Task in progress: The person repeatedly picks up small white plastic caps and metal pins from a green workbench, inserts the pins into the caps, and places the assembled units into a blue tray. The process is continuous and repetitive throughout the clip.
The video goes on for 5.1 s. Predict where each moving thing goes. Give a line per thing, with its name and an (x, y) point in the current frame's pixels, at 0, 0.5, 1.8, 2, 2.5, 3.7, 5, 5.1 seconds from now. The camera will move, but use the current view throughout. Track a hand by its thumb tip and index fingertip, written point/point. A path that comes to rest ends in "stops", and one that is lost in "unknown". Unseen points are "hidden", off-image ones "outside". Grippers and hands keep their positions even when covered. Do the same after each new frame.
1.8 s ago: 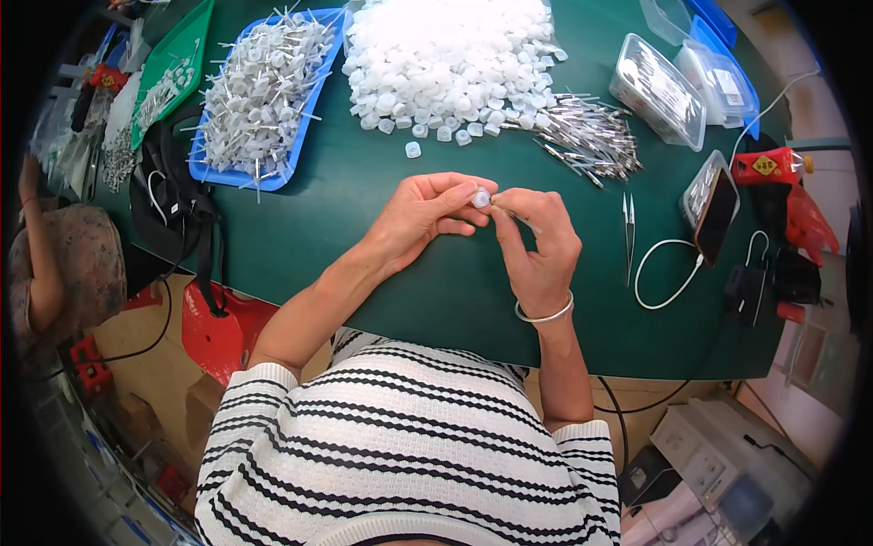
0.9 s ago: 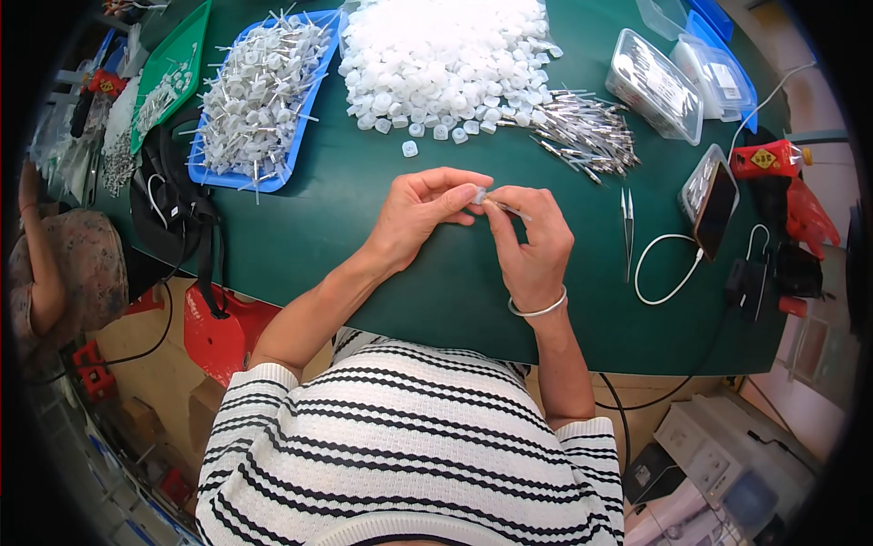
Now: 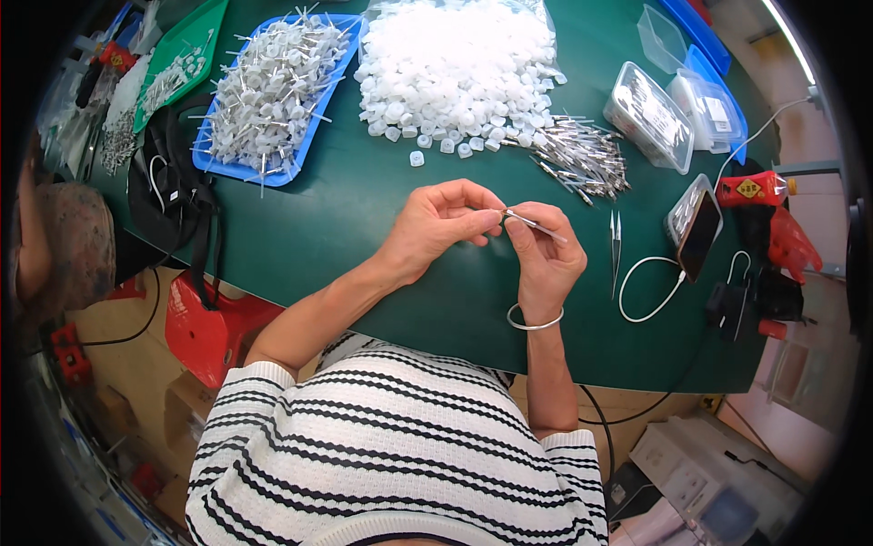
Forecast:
left hand: (492, 218)/(499, 209) (482, 201)/(487, 203) (486, 227)/(480, 222) (483, 228)/(477, 226) (476, 232)/(481, 219) (499, 215)/(504, 213) (491, 213)/(488, 216) (489, 213)/(485, 215)
right hand: (511, 223)/(520, 210) (510, 227)/(520, 213) (505, 235)/(512, 223) (504, 238)/(509, 226) (516, 227)/(524, 218) (517, 227)/(528, 218) (511, 229)/(518, 219) (510, 229)/(517, 219)

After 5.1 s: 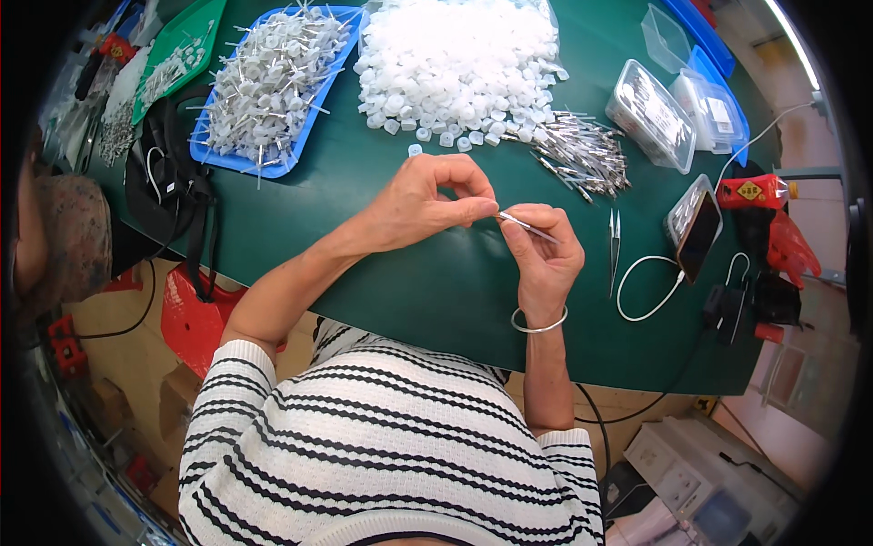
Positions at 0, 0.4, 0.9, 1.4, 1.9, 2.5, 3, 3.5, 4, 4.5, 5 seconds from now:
metal pin with white sleeve: (528, 227) (537, 222) (537, 210) (535, 211) (531, 214) (526, 217) (522, 216) stops
left hand: (488, 207)/(483, 210) (474, 189)/(490, 191) (473, 188)/(490, 183) (472, 187)/(488, 182) (472, 188)/(487, 182) (474, 189)/(488, 185) (475, 191)/(489, 187) (475, 192)/(488, 193) (475, 192)/(489, 196) (475, 193)/(488, 193) (472, 192)/(484, 189)
right hand: (508, 225)/(516, 215) (517, 217)/(522, 210) (513, 205)/(518, 200) (510, 206)/(517, 199) (506, 208)/(512, 200) (504, 211)/(514, 206) (504, 211)/(514, 210) (501, 210)/(512, 209) stops

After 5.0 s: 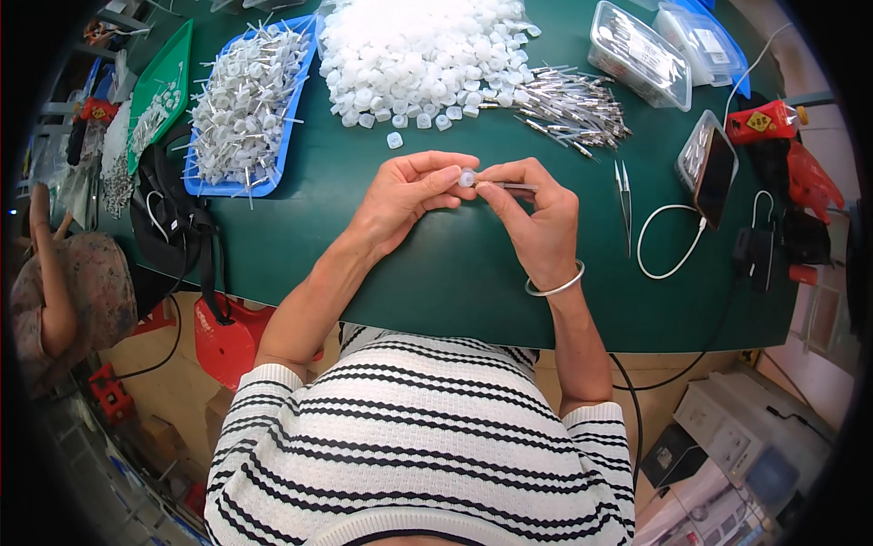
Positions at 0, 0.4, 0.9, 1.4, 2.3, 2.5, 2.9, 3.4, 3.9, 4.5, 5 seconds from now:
small white plastic cap: (467, 177) (468, 178) (468, 177) (470, 176) (469, 172) (470, 174) (469, 171) (470, 175) (473, 185) (477, 191) (476, 213)
metal pin with white sleeve: (506, 184) (506, 187) (486, 193) (488, 189) (491, 181) (486, 180) (482, 179) (482, 184) (483, 191) hidden hidden
left hand: (456, 169)/(471, 163) (458, 170)/(472, 162) (458, 170)/(470, 162) (457, 169)/(470, 159) (461, 179)/(468, 157) (462, 182)/(469, 160) (461, 178)/(469, 156) (460, 184)/(467, 167) (462, 194)/(471, 177) (459, 198)/(462, 185) (477, 206)/(465, 196)
right hand: (486, 187)/(492, 180) (490, 187)/(494, 179) (484, 194)/(489, 185) (482, 195)/(487, 188) (492, 189)/(494, 181) (492, 187)/(497, 188) (486, 186)/(495, 185) (484, 189)/(489, 192) (482, 191)/(480, 200) (485, 194)/(471, 204) (485, 210)/(473, 221)

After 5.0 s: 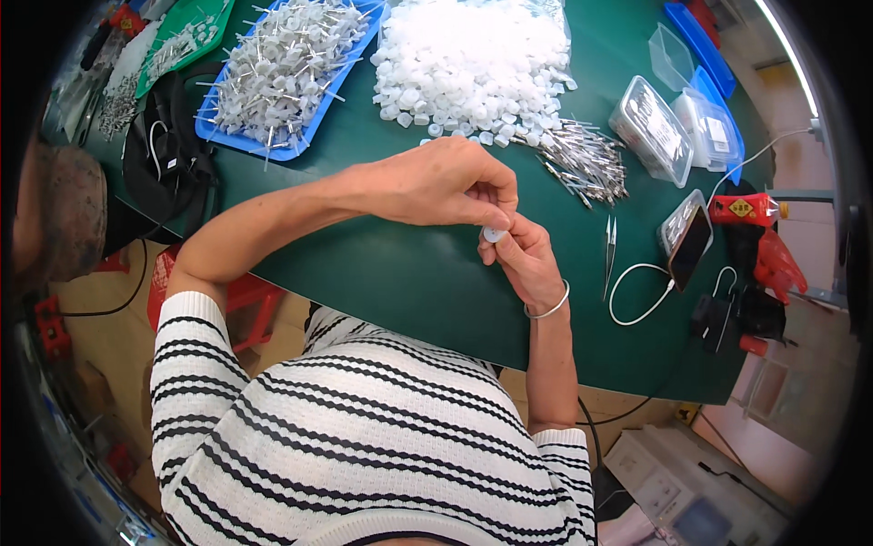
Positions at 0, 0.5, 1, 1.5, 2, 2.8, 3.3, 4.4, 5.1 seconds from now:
small white plastic cap: (494, 233) (496, 253) hidden hidden hidden hidden hidden hidden hidden
small white plastic cap: (428, 146) (428, 146) (428, 146) (428, 146) (427, 148) (467, 184) (495, 210) (495, 191) (495, 193)
metal pin with white sleeve: hidden hidden hidden hidden (537, 168) (533, 193) (529, 211) (543, 196) (538, 196)
metal tweezers: (608, 255) (608, 255) (613, 246) (620, 253) (628, 260) stops
left hand: (501, 228)/(489, 216) (496, 243)/(490, 249) (247, 98)/(243, 91) (281, 103)/(281, 89) (421, 157)/(428, 141) (496, 190)/(497, 190) (496, 188)/(499, 195) (484, 183)/(497, 179) unknown
right hand: (500, 232)/(484, 240) (491, 256)/(482, 261) (612, 266)/(633, 251) (603, 216)/(609, 204) (542, 174)/(545, 170) (508, 199)/(514, 192) (514, 219)/(527, 188) (525, 195)/(527, 189) (520, 195)/(521, 191)

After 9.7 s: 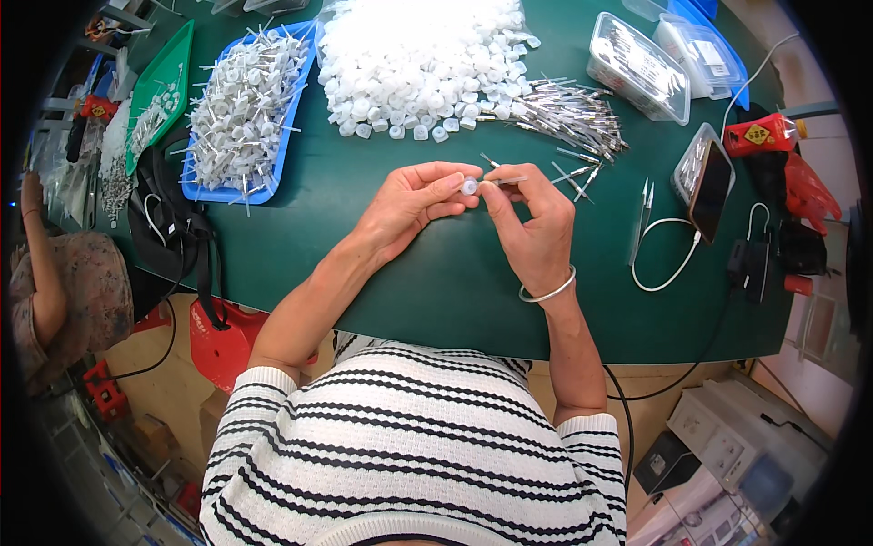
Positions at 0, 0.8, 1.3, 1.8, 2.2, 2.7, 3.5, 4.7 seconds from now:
metal pin with white sleeve: (503, 180) (503, 181) (504, 182) (502, 184) (504, 185) (501, 193) (492, 195) (478, 189)
left hand: (459, 175)/(474, 173) (460, 177)/(473, 174) (460, 179)/(471, 171) (460, 180)/(469, 172) (459, 178)/(468, 170) (457, 176)/(463, 159) (458, 181)/(466, 168) (457, 185)/(468, 179)
right hand: (488, 186)/(496, 182) (490, 186)/(498, 182) (488, 189)/(491, 180) (488, 190)/(484, 181) (487, 190)/(483, 181) (485, 191)/(485, 183) (484, 195)/(487, 194) (477, 195)/(483, 194)

